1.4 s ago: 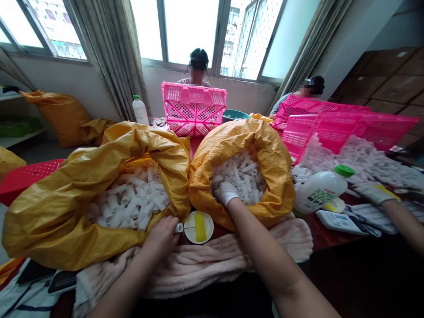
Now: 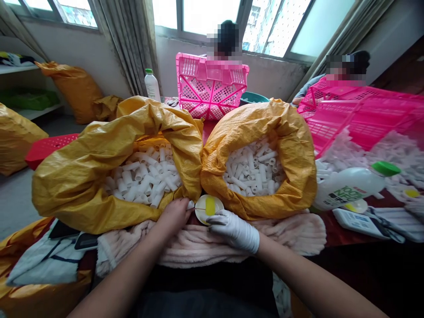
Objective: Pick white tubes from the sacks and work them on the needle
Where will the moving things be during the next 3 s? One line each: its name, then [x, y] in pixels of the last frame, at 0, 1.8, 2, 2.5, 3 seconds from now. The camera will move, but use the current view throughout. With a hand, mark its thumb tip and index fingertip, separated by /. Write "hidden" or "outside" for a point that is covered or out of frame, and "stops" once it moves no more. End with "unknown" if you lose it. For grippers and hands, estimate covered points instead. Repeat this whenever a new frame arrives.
white plastic tube: hidden hidden [226, 184] [215, 203] [212, 214]
right hand: [215, 228]/[204, 228] [236, 178]/[240, 176] [228, 189]/[227, 183] [221, 204]/[213, 199] [220, 219]/[212, 216]

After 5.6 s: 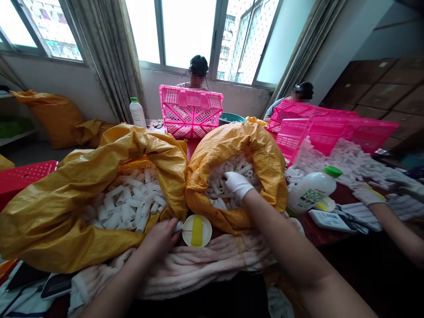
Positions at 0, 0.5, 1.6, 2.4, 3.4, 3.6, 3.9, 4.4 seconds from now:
white plastic tube: hidden hidden [198, 228] [196, 219] hidden hidden hidden hidden
left hand: [180, 230]/[177, 229] [181, 233]/[178, 232] [181, 231]/[178, 229] [188, 230]/[185, 228] [144, 226]/[150, 228] [147, 222]/[154, 220] [173, 224]/[174, 222] [180, 228]/[177, 229]
right hand: [222, 181]/[224, 179] [225, 166]/[227, 164] [207, 229]/[197, 225] [203, 217]/[199, 210] unknown

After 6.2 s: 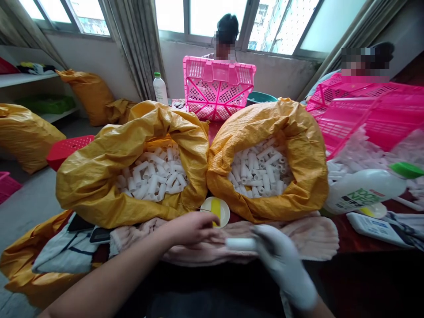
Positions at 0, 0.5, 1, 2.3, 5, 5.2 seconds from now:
left hand: [215, 230]/[218, 227] [180, 189]/[181, 188] [196, 208]/[196, 209] [199, 207]/[195, 209] [198, 208]/[198, 205] [204, 205]/[203, 196]
right hand: [257, 243]/[251, 235] [293, 219]/[287, 210] [235, 173]/[239, 172] [226, 219]/[218, 214] [234, 173]/[232, 173] [250, 172]/[247, 169]

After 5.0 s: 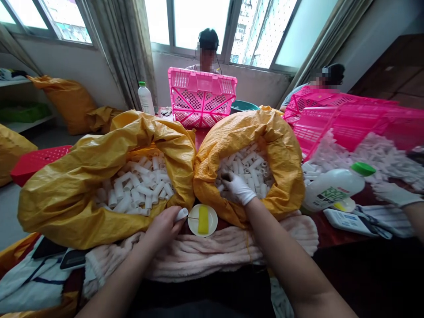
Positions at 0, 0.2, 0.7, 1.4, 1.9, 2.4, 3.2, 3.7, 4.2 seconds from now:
white plastic tube: [182, 215] [183, 213] [183, 222] [185, 214] [185, 212] [184, 212] [194, 234] hidden hidden
white plastic tube: hidden [227, 188] [213, 289] [208, 204] [204, 213] [201, 226] [202, 228] hidden hidden
left hand: [185, 217]/[185, 214] [189, 214]/[190, 204] [186, 216]/[186, 212] [182, 217]/[181, 217] [183, 216]/[180, 218] [184, 215]/[182, 214] [200, 240]/[193, 238] [156, 201]/[157, 198] unknown
right hand: [220, 179]/[218, 179] [234, 177]/[231, 175] [222, 316]/[200, 266] [207, 205]/[202, 200] [213, 217]/[203, 213] [210, 232]/[202, 230] [202, 217]/[203, 228] unknown

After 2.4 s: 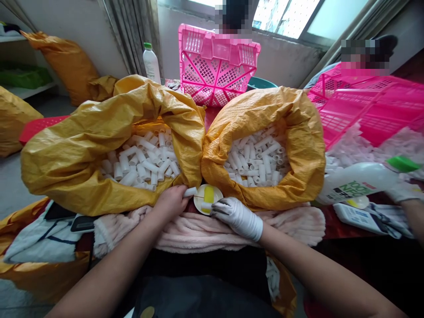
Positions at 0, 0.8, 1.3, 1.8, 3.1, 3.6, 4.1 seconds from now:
white plastic tube: [190, 192] [202, 213] hidden hidden hidden hidden hidden
white plastic tube: hidden hidden hidden hidden [212, 194] [209, 205] [211, 205]
left hand: [191, 195]/[188, 193] [207, 219]/[199, 216] [163, 178]/[164, 175] unknown
right hand: [217, 213]/[208, 211] [211, 197]/[211, 209] unknown

